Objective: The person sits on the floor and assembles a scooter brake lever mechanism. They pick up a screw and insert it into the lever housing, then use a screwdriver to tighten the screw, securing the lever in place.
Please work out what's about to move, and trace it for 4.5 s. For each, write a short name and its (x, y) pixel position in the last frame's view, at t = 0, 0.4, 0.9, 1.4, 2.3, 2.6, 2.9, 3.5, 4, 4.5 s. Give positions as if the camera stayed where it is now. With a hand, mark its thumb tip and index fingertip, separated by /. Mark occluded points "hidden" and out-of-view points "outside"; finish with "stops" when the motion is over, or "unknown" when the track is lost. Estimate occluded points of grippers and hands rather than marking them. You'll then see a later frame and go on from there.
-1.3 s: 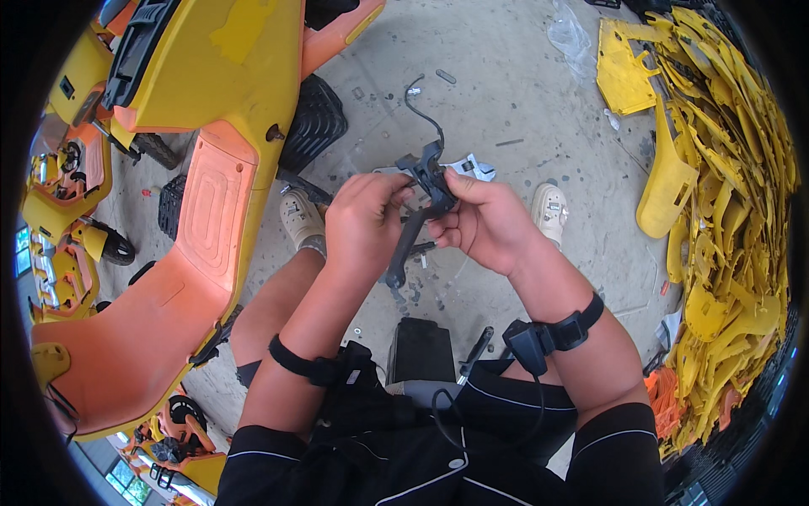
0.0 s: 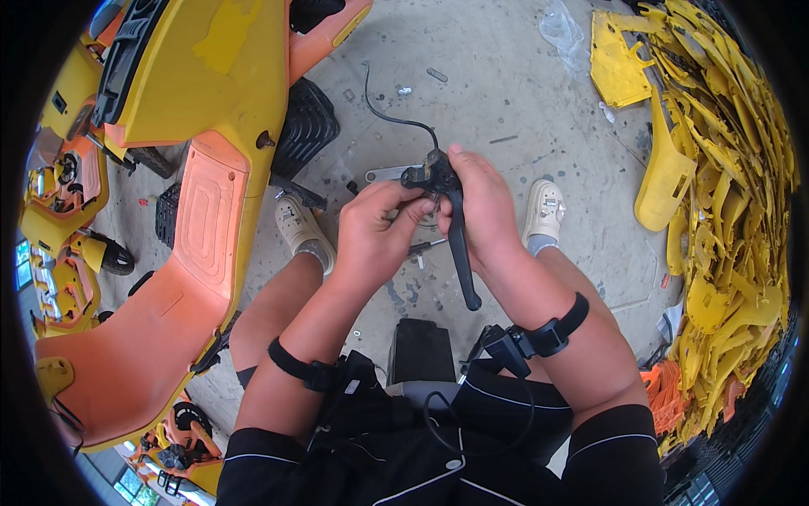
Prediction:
black brake lever assembly with cable: (449, 190) (450, 188) (444, 200) (444, 186) (440, 204) stops
left hand: (425, 206)/(419, 198) (421, 193)/(416, 184) (428, 221)/(438, 226) (422, 197)/(418, 186) (423, 219)/(435, 227) (413, 204)/(415, 204) (417, 215)/(426, 217) (412, 201)/(412, 193) (419, 218)/(429, 221) (422, 210)/(428, 212)
right hand: (458, 147)/(443, 161) (461, 160)/(442, 175) (440, 161)/(429, 186) (455, 162)/(438, 183) (437, 158)/(424, 182) (450, 165)/(432, 188) (442, 157)/(428, 182) (449, 163)/(431, 184) stops

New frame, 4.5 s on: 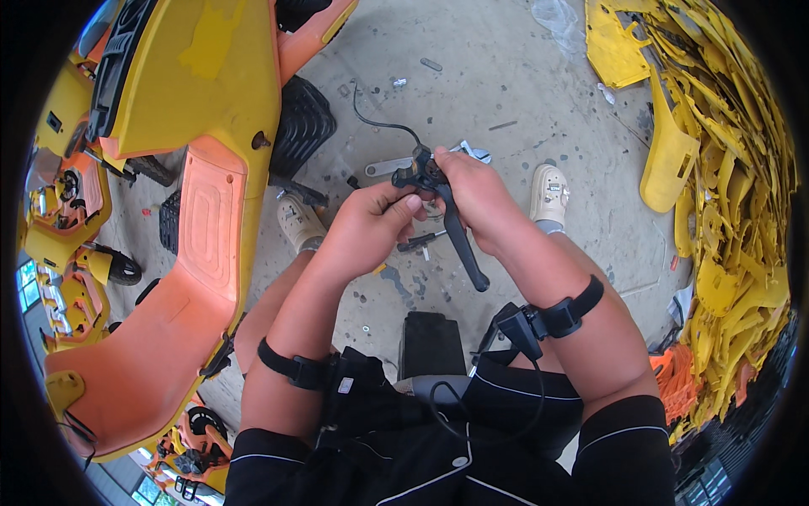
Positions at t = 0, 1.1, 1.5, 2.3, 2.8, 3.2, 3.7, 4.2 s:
left hand: (419, 200)/(426, 201) (422, 216)/(431, 222) (412, 203)/(409, 209) (411, 205)/(419, 209) (415, 202)/(423, 204) (415, 201)/(413, 196) (417, 207)/(425, 205) (406, 190)/(406, 182)

